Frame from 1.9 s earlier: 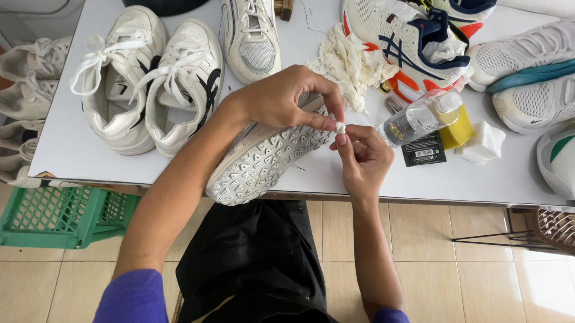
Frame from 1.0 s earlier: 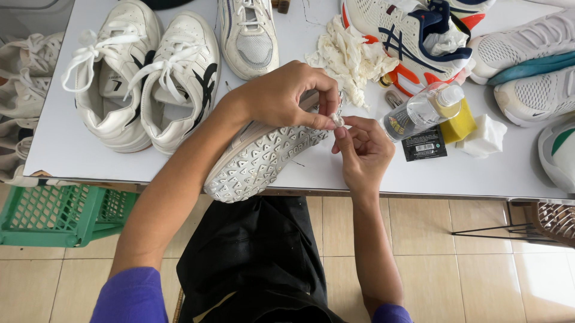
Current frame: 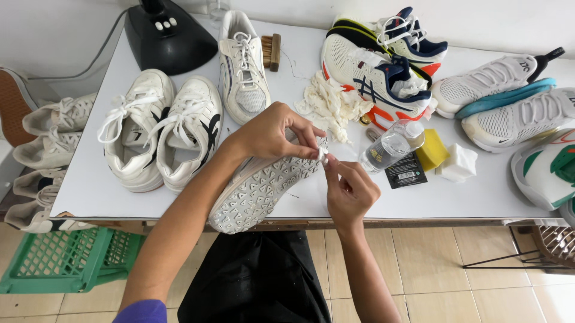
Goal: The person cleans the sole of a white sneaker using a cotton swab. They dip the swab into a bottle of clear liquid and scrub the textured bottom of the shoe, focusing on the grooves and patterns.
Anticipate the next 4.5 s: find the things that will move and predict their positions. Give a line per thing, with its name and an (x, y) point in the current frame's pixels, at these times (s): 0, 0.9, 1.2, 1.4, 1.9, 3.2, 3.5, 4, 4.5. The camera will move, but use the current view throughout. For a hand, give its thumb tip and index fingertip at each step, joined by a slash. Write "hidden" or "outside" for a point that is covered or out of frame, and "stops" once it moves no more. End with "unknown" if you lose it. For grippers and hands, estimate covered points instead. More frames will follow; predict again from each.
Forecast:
small white cotton wad: (323, 155) (323, 152) (320, 152) hidden hidden (318, 166) (316, 159) (315, 161) (309, 158)
left hand: (319, 161)/(316, 154) (320, 158)/(322, 152) (321, 159)/(322, 151) (323, 163)/(329, 152) (315, 146)/(329, 140) (313, 145)/(328, 141) stops
right hand: (328, 159)/(328, 161) (326, 159)/(325, 157) (316, 152)/(319, 148) (325, 160)/(323, 160) (333, 164)/(318, 164) (330, 170)/(323, 166) (329, 164)/(322, 162) (326, 165)/(323, 164) (320, 160)/(316, 161)

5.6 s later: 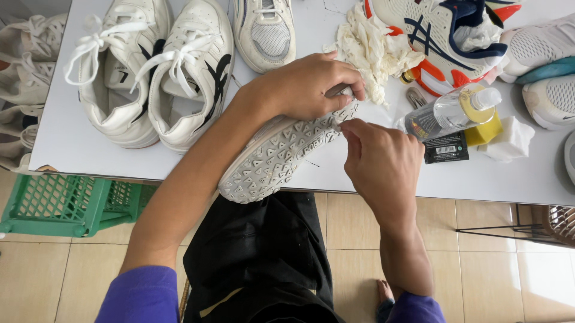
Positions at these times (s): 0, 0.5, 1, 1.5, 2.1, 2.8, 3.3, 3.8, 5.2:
small white cotton wad: (335, 128) (356, 125) (340, 119) (337, 125) (352, 120) (339, 121) (340, 126) stops
right hand: (353, 130)/(346, 136) (371, 132)/(362, 128) (357, 126)/(349, 122) (352, 127)/(346, 125) (367, 127)/(359, 124) (369, 141)/(352, 129) (351, 132)/(343, 144) (359, 134)/(354, 137) (357, 131)/(356, 132)

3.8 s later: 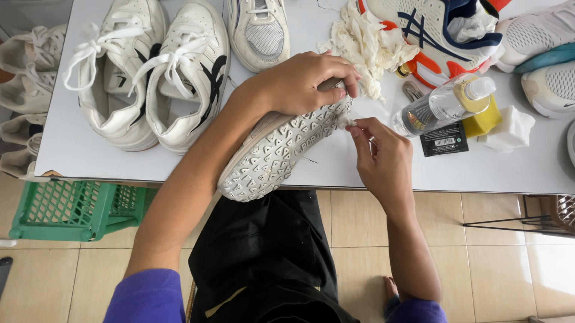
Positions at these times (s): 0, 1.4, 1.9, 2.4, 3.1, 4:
white sneaker with gray textured sole: (279, 142) (279, 141) (277, 141) (280, 140) (278, 143) (307, 112)
small white cotton wad: (344, 123) (340, 122) (337, 117) (335, 125) (337, 104) (375, 82)
left hand: (345, 95)/(353, 99) (343, 96)/(351, 101) (340, 92)/(346, 98) (345, 94)/(350, 102) (344, 88)/(346, 98) (346, 32)/outside
right hand: (355, 129)/(351, 132) (353, 126)/(353, 127) (349, 121)/(346, 123) (354, 128)/(354, 139) (348, 116)/(348, 125) (373, 100)/(366, 95)

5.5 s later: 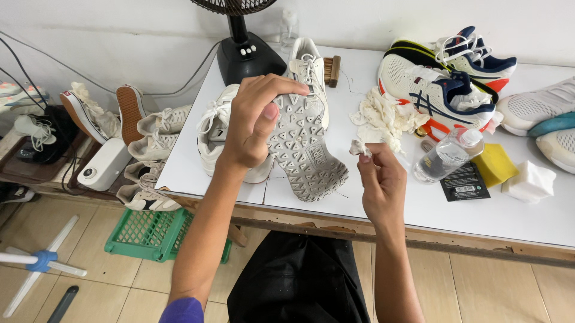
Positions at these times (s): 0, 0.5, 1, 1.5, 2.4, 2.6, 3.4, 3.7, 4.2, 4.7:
white sneaker with gray textured sole: (301, 145) (307, 144) (316, 141) (319, 140) (324, 139) (324, 140) (307, 138) (308, 140) (306, 136) (311, 137)
thin metal pick: hidden hidden (387, 170) (395, 163) (392, 156) (399, 146) (377, 178) (376, 184) (378, 181) (401, 182)
left hand: (273, 106)/(309, 96) (281, 101)/(320, 92) (297, 97)/(341, 89) (303, 104)/(343, 93) (317, 99)/(348, 93) (316, 98)/(349, 94) (265, 84)/(314, 83) (250, 87)/(315, 83) (248, 81)/(308, 83) (260, 79)/(311, 85)
right hand: (366, 152)/(354, 154) (376, 161)/(365, 151) (372, 163)/(377, 158) (374, 155)/(389, 158) (363, 138)/(383, 149) (375, 136)/(394, 144) (369, 172)/(378, 167) (367, 178)/(373, 177) (375, 171)/(376, 173) (413, 174)/(400, 170)

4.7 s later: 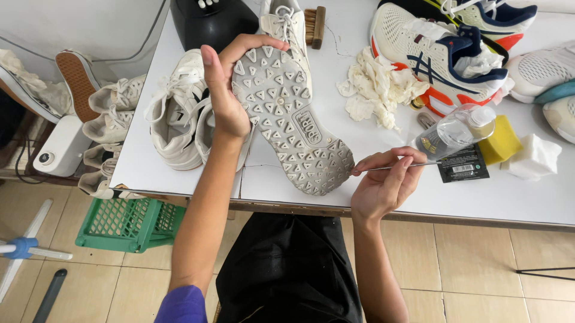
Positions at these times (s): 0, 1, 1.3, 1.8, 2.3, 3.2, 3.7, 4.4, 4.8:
white sneaker with gray textured sole: (287, 119) (241, 176) (263, 168) (344, 126) stops
small white cotton wad: hidden hidden hidden (342, 167) (335, 175) (323, 167) (367, 176) hidden hidden
thin metal pick: (395, 167) (353, 158) (376, 138) (385, 188) (354, 174) (347, 170) (382, 168) hidden hidden
clear plastic bottle: (454, 133) (454, 133) (454, 133) (454, 133) (454, 133) (454, 133) (457, 136) (386, 182) (371, 173)
left hand: (203, 49)/(283, 51) (201, 208)/(184, 195) (270, 208)/(227, 203) (314, 176)/(311, 161) (337, 190)/(338, 170) (325, 171)/(326, 167) (368, 176)/(365, 175) (379, 146)/(385, 153) (352, 141)/(357, 144)
right hand: (411, 159)/(395, 153) (345, 161)/(343, 138) (368, 136)/(369, 137) (341, 171)/(346, 163) (337, 175)/(341, 167) (357, 177)/(348, 167) (461, 137)/(458, 133) (406, 200)/(419, 156) (417, 160)/(405, 149)

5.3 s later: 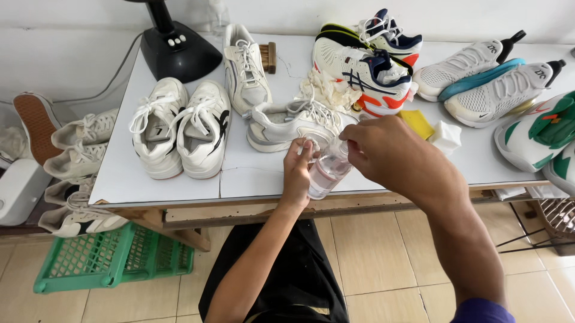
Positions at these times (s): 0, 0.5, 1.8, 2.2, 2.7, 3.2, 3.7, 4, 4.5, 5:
small white cotton wad: (305, 144) (308, 146) (308, 144) (310, 145) (308, 144) (308, 145) (308, 144) (310, 145) (293, 166) (299, 171)
clear plastic bottle: (329, 170) (332, 171) (334, 170) (333, 171) (332, 170) (333, 171) (333, 167) (332, 171) (331, 183) (328, 177)
left hand: (307, 143)/(311, 144) (309, 144)/(312, 144) (313, 144)/(316, 147) (313, 145)/(314, 151) (311, 145)/(314, 149) (311, 146)/(314, 149) (311, 145)/(315, 149) (309, 148)/(312, 149) (295, 164)/(293, 160) (302, 180)/(299, 168)
right hand: (350, 146)/(352, 151) (357, 151)/(354, 153) (367, 151)/(355, 149) (351, 149)/(349, 144) (349, 150)/(350, 142) (345, 149)/(347, 146) (363, 139)/(342, 135) (357, 139)/(350, 138) (305, 201)/(346, 151) (330, 184)/(316, 156)

